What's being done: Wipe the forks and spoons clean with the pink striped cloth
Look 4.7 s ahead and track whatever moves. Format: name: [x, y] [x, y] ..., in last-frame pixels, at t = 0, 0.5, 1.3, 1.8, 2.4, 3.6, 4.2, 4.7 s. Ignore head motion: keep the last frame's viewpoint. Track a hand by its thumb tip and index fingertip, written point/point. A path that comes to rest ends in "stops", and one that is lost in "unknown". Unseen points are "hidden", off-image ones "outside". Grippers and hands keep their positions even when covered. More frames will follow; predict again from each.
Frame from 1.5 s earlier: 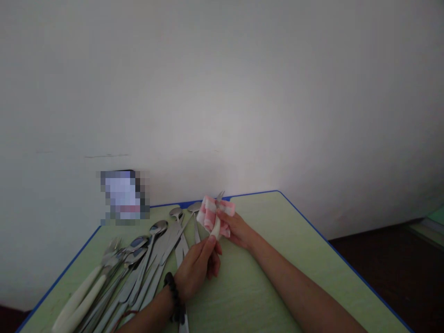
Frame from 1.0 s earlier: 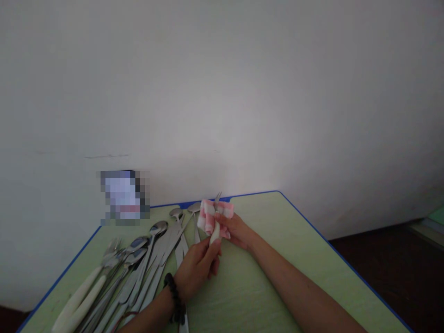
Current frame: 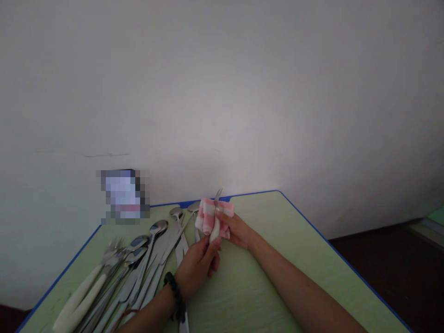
pink striped cloth: [214, 216] [213, 217] [223, 209] [220, 209] [213, 214] [213, 217] [215, 218] [213, 224]
white-handled fork: [216, 227] [215, 228] [220, 230] [220, 231] [214, 232] [215, 235] [211, 230] [215, 238]
left hand: [220, 237]/[219, 252] [222, 238]/[219, 251] [223, 246]/[216, 259] [225, 244]/[222, 262] [221, 238]/[218, 258] [220, 241]/[218, 259] [215, 234]/[215, 251] [223, 242]/[217, 262]
right hand: [216, 212]/[207, 212] [213, 216]/[209, 214] [225, 197]/[221, 198] [228, 195]/[216, 201] [215, 208]/[209, 205] [213, 211]/[210, 213] [224, 204]/[214, 210] [212, 215]/[210, 217]

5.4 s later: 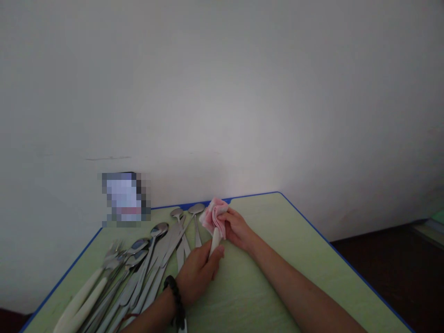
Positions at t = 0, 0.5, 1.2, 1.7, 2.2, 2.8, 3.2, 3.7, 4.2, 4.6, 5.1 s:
pink striped cloth: [215, 216] [213, 219] [215, 221] [218, 217] [221, 211] [226, 202] [231, 211] [231, 211] [231, 215] [227, 226] [219, 215]
white-handled fork: [216, 239] [215, 241] [216, 241] [218, 241] [214, 235] [211, 226] [259, 203] [264, 204] [285, 210] stops
left hand: [222, 244]/[221, 259] [223, 245]/[221, 260] [224, 245]/[222, 261] [226, 248]/[221, 265] [219, 239]/[217, 257] [213, 236]/[215, 244] [225, 249]/[226, 255] [223, 232]/[225, 215] [232, 238]/[234, 223] [221, 247]/[228, 233] [197, 249]/[194, 232]
right hand: [218, 216]/[216, 208] [212, 218]/[212, 212] [214, 214]/[210, 215] [214, 208]/[214, 216] [224, 201]/[218, 204] [213, 216]/[212, 225] [256, 204]/[253, 209] [264, 203]/[260, 202] [282, 208]/[280, 203] [269, 214]/[270, 198] [218, 225]/[220, 211]

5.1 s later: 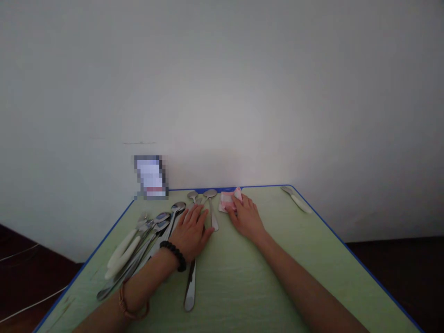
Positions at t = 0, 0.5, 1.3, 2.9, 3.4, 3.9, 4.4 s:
pink striped cloth: [230, 200] [225, 204] [222, 202] [223, 207] [241, 195] [234, 197] [225, 204]
white-handled fork: [128, 251] [128, 252] [127, 255] [188, 228] [211, 217] [218, 219] [215, 217]
left hand: [210, 225]/[208, 211] [167, 211]/[164, 204] [145, 244]/[140, 237] [193, 244]/[193, 223] [219, 210]/[220, 219] [221, 215]/[225, 223] [217, 213]/[220, 224]
right hand: [228, 208]/[231, 197] [222, 210]/[225, 200] [219, 208]/[223, 198] [229, 201]/[226, 197] [239, 195]/[238, 192] [235, 198]/[233, 194] [236, 193]/[226, 198]

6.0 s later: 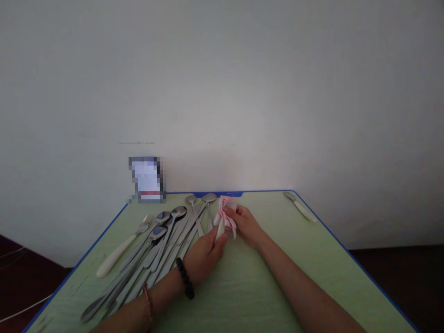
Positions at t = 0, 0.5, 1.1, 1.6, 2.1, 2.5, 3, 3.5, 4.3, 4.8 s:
pink striped cloth: [226, 216] [225, 216] [232, 207] [227, 212] [228, 217] [227, 216] [225, 219] [240, 204] [224, 214] [225, 214]
white-handled fork: [221, 228] [221, 229] [224, 225] [224, 220] [225, 220] [225, 222] [224, 220] [239, 211] [225, 215] [225, 216]
left hand: [228, 234]/[229, 240] [227, 232]/[226, 243] [225, 230]/[226, 243] [224, 229]/[224, 242] [227, 230]/[225, 246] [229, 234]/[225, 246] [230, 233]/[223, 250] [227, 232]/[220, 253] [228, 228]/[225, 238] [227, 227]/[225, 238]
right hand: [223, 208]/[223, 214] [225, 207]/[222, 216] [234, 199]/[228, 205] [228, 204]/[222, 209] [229, 212]/[221, 212] [228, 213]/[219, 213] [226, 222]/[216, 221] [240, 196]/[234, 197] [225, 208]/[218, 209] [226, 207]/[218, 209]

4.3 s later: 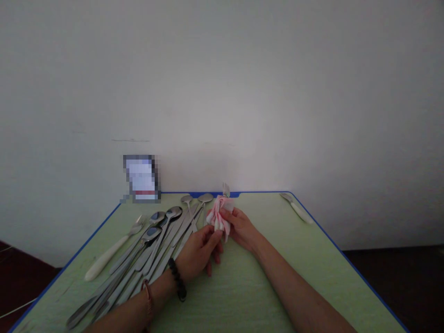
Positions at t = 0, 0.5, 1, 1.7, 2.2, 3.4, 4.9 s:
pink striped cloth: [220, 216] [221, 215] [227, 209] [232, 208] [232, 213] [232, 211] [220, 211]
white-handled fork: [221, 216] [221, 217] [222, 225] [220, 231] [218, 231] [217, 232] [216, 219]
left hand: [224, 230]/[221, 240] [223, 228]/[220, 240] [224, 238]/[216, 253] [223, 236]/[222, 249] [218, 238]/[218, 245] [220, 233]/[219, 245] [216, 223]/[219, 213]
right hand: [221, 209]/[214, 210] [222, 208]/[214, 210] [230, 199]/[223, 202] [233, 198]/[226, 203] [230, 202]/[225, 211] [231, 201]/[222, 215] [221, 220]/[218, 203]

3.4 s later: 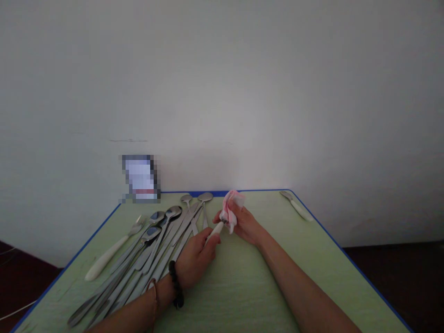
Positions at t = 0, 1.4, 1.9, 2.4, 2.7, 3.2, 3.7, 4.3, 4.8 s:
pink striped cloth: [232, 209] [220, 210] [224, 204] [222, 207] [221, 207] [221, 208] [221, 209] [221, 209] [226, 207]
white-handled fork: [216, 230] [216, 218] [213, 218] [211, 219] [215, 218] [213, 216] [220, 219] [218, 218] [214, 216]
left hand: [219, 232]/[219, 244] [215, 222]/[218, 212] unknown
right hand: [230, 200]/[222, 213] [221, 219]/[218, 202] [230, 209]/[227, 198] [228, 204]/[222, 197] [224, 209]/[220, 202] [230, 199]/[221, 197] [223, 208]/[217, 203] [225, 203]/[218, 199] [240, 194]/[224, 196]

